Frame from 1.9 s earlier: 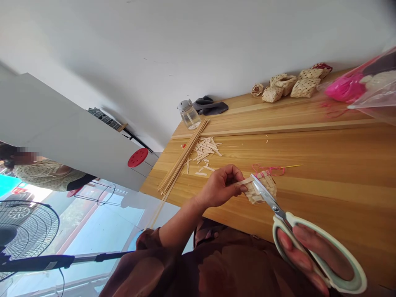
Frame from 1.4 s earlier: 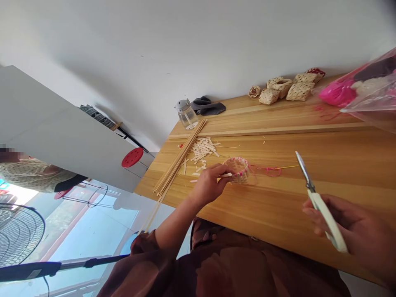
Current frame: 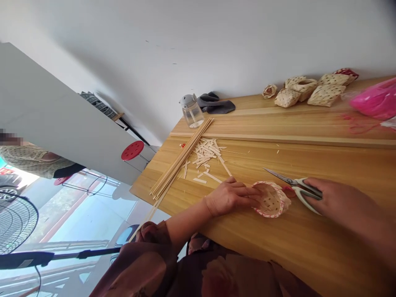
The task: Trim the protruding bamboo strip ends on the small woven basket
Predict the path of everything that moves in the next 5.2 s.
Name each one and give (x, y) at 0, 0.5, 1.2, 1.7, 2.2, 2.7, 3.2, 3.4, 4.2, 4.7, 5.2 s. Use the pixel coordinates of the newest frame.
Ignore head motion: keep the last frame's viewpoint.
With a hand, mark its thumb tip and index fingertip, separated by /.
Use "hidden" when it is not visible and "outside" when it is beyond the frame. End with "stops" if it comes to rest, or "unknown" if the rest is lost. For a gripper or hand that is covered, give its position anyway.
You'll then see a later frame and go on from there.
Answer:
white-handled scissors: (297, 185) (314, 179) (340, 169) (335, 168) (343, 174) (342, 178) (345, 78) (306, 103) (288, 181) stops
small woven basket with pink rim: (270, 200) (282, 190) (282, 190) (282, 190) (282, 190) (279, 182) (274, 178) (264, 176) (250, 145) (249, 148) (255, 153)
yellow needle with pink thread: (290, 191) (290, 191) (290, 191) (290, 191) (344, 195) (341, 191) (325, 98) (285, 119) stops
left hand: (250, 204)/(261, 208) (222, 201)/(248, 196) (263, 165)/(275, 161) (241, 147)/(242, 148) (266, 193)/(277, 189) (269, 187)/(273, 186) (267, 191)/(270, 185) (262, 186)/(265, 184) (256, 152)/(248, 155) (254, 154)/(247, 159) (260, 159)/(253, 165)

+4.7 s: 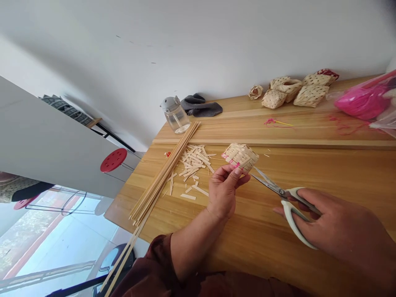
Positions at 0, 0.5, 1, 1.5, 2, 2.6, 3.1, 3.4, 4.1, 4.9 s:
white-handled scissors: (286, 196) (284, 196) (278, 198) (274, 197) (275, 194) (278, 194) (275, 197) (272, 196) (273, 196) (276, 196)
small woven basket with pink rim: (240, 158) (247, 165) (247, 167) (244, 169) (245, 169) (249, 173) (250, 174) (248, 175) (252, 172) (244, 162)
left hand: (247, 168)/(239, 172) (255, 174)/(246, 178) (254, 174)/(243, 179) (252, 172)/(243, 178) (254, 173)/(245, 177) (259, 179)/(251, 180) (257, 177)/(247, 182) (256, 177)/(245, 181) (248, 169)/(247, 174) (249, 170)/(246, 173)
right hand: (284, 206)/(296, 205) (284, 203)/(301, 208) (281, 207)/(293, 208) (273, 206)/(286, 208) (274, 203)/(290, 207) (279, 205)/(293, 209) (282, 205)/(296, 216) (276, 204)/(288, 211) (274, 202)/(289, 213) (277, 204)/(290, 212)

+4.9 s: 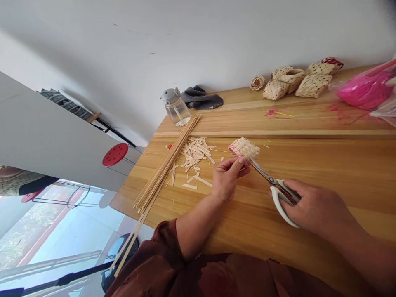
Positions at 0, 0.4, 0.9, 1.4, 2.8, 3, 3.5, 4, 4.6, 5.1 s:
white-handled scissors: (275, 184) (274, 184) (277, 181) (259, 201) (273, 182) (273, 183) (274, 181) (277, 180) stops
small woven basket with pink rim: (244, 151) (248, 152) (253, 154) (270, 167) (250, 161) (250, 164) (253, 160) (244, 157) (253, 163) (254, 164)
left hand: (249, 158)/(246, 162) (249, 159)/(247, 166) (252, 161)/(249, 169) (255, 162)/(251, 168) (262, 169)/(253, 173) (263, 170)/(253, 174) (260, 166)/(253, 164) (254, 161)/(249, 166) (259, 165)/(251, 171) (253, 161)/(249, 167)
right hand: (275, 192)/(287, 199) (277, 191)/(285, 195) (282, 188)/(293, 196) (264, 205)/(272, 209) (273, 190)/(289, 197) (272, 190)/(289, 198) (277, 187)/(288, 196) (276, 188)/(288, 194) (280, 187)/(296, 192) (280, 186)/(296, 193)

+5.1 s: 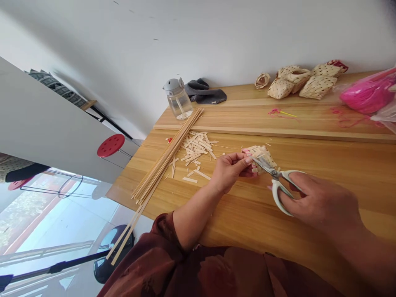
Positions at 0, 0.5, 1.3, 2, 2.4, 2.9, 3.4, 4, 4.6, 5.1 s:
small woven basket with pink rim: (257, 160) (255, 161) (252, 163) (253, 167) (247, 152) (244, 150) (245, 152) (246, 154) (249, 152) (246, 151)
left hand: (258, 157)/(251, 163) (260, 159)/(250, 164) (264, 163)/(251, 167) (262, 160)/(255, 169) (261, 161)/(251, 162) (258, 157)/(250, 163) (259, 158)/(247, 164) (260, 159)/(249, 165) (257, 155)/(250, 162) (253, 151)/(249, 157)
right hand: (279, 184)/(294, 190) (278, 183)/(294, 193) (268, 187)/(285, 195) (277, 184)/(289, 192) (277, 184)/(289, 193) (275, 186)/(287, 193) (274, 187)/(288, 198) (274, 185)/(289, 195) (279, 184)/(290, 196) (275, 183)/(290, 191)

